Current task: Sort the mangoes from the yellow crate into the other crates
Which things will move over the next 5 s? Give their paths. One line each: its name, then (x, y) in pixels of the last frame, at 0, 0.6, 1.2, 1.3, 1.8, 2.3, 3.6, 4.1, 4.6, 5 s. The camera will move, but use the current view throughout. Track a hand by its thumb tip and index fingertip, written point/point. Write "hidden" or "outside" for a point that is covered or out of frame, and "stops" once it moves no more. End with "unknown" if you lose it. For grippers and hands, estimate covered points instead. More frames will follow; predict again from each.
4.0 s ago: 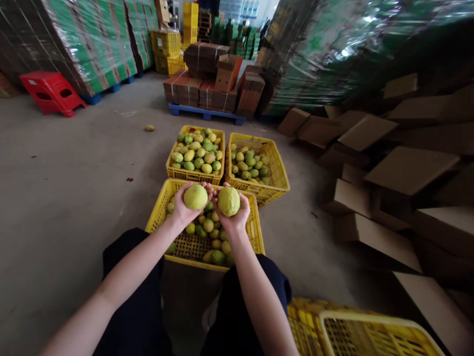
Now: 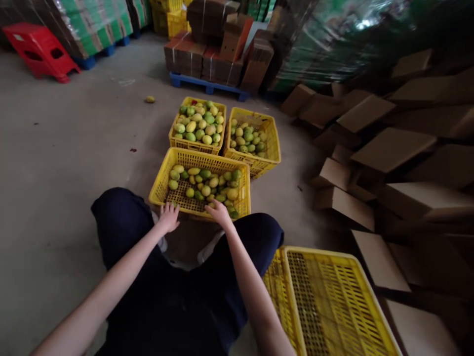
yellow-green mango: (190, 193) (190, 193) (190, 193) (192, 191) (198, 181) (234, 178) (225, 174) (231, 170) (226, 165) (228, 159)
pale yellow mango: (173, 184) (173, 184) (173, 184) (173, 184) (173, 184) hidden (196, 180) (192, 147) (186, 153) (194, 158)
left hand: (178, 221)/(179, 206) (182, 221)/(178, 205) (184, 227)/(180, 210) (187, 228)/(181, 212) (187, 219)/(182, 206) unknown
right hand: (207, 205)/(207, 198) (198, 225)/(204, 211) (193, 195)/(197, 189) (188, 194)/(192, 188) (195, 181)/(199, 180) (232, 176)/(232, 174) (222, 167)/(223, 166) (233, 154)/(229, 164) (228, 160)/(226, 161) (224, 157)/(229, 152)

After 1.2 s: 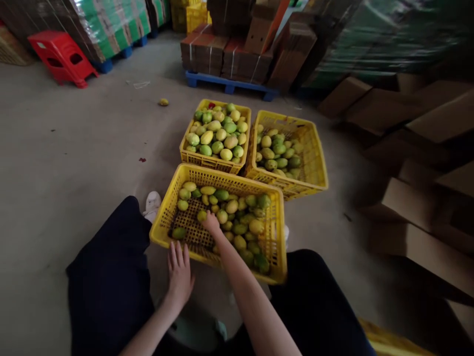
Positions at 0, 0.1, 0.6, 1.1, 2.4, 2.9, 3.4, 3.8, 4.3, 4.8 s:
yellow-green mango: (202, 216) (202, 215) (210, 209) (262, 226) (249, 224) (261, 225) (254, 224) (261, 224) (258, 229) (260, 235)
pale yellow mango: (182, 205) (182, 205) (182, 205) hidden (206, 206) (202, 175) (193, 185) (202, 200) (201, 208) (199, 210)
right hand: (202, 222)/(207, 214) (196, 218)/(202, 210) (205, 211)/(211, 207) (259, 225)/(258, 216) (246, 216)/(245, 210) (265, 203)/(257, 212) (260, 225)/(253, 211) (256, 229)/(260, 205) (230, 235)/(252, 207) (235, 244)/(257, 216)

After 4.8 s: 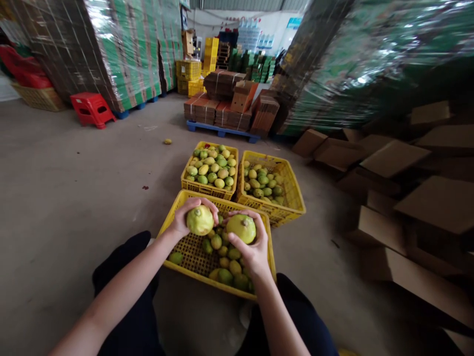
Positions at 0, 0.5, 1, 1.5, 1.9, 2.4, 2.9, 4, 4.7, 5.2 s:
yellow-green mango: (241, 228) (226, 213) (201, 208) (205, 210) (200, 208) (203, 225) (206, 219) (212, 206) (224, 212) (216, 220)
pale yellow mango: (200, 220) (212, 224) (217, 230) (228, 219) (235, 225) (237, 239) (234, 232) (238, 222) (248, 215) (239, 231)
left hand: (202, 200)/(214, 213) (210, 208)/(218, 203) (199, 191)/(207, 198) (198, 192)/(207, 197) (201, 191)/(207, 196) (214, 201)/(213, 219) (211, 199)/(213, 208) (207, 197)/(218, 205) (223, 231)/(223, 199) (224, 227)/(224, 201)
right hand: (225, 234)/(239, 216) (211, 223)/(227, 202) (205, 235)/(216, 213) (216, 228)/(234, 215) (245, 213)/(230, 214) (250, 221)/(230, 224) (251, 213)/(228, 218) (246, 209)/(233, 215) (237, 221)/(256, 208) (224, 232)/(234, 219)

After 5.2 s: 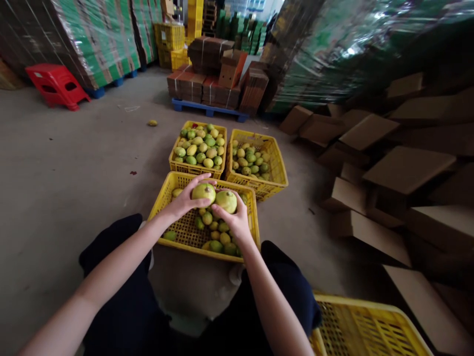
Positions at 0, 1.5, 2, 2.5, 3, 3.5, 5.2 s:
yellow-green mango: (204, 194) (209, 142) (218, 132) hidden hidden hidden hidden
pale yellow mango: (226, 202) hidden hidden (266, 221) (264, 150) hidden hidden
left hand: (211, 198)/(211, 175) (215, 135)/(210, 135) (225, 136)/(221, 134) (202, 150)/(203, 140) (102, 212)/(104, 206) (139, 197)/(144, 195) unknown

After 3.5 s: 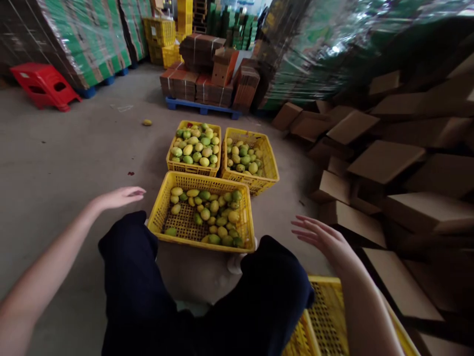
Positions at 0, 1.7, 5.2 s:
yellow crate heaped with mangoes: (195, 148) (191, 146) (117, 174)
empty yellow crate: (348, 318) hidden (237, 92)
right hand: (301, 220)/(294, 218) (200, 169)/(201, 170) (263, 91)/(268, 95)

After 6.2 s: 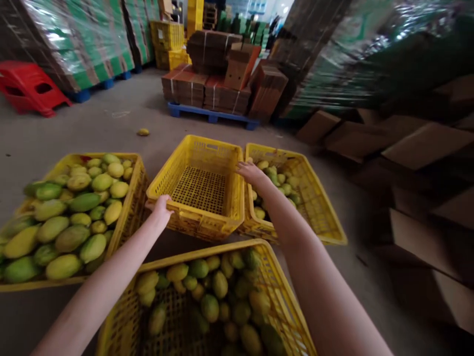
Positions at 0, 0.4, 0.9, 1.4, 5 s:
yellow crate partly filled with mangoes: (207, 307) (207, 307) (204, 340) (225, 325) (239, 321)
right hand: (244, 171)/(238, 173) (284, 246)/(283, 244) (282, 293)/(281, 291) (314, 319)/(311, 323) (251, 282)/(250, 276)

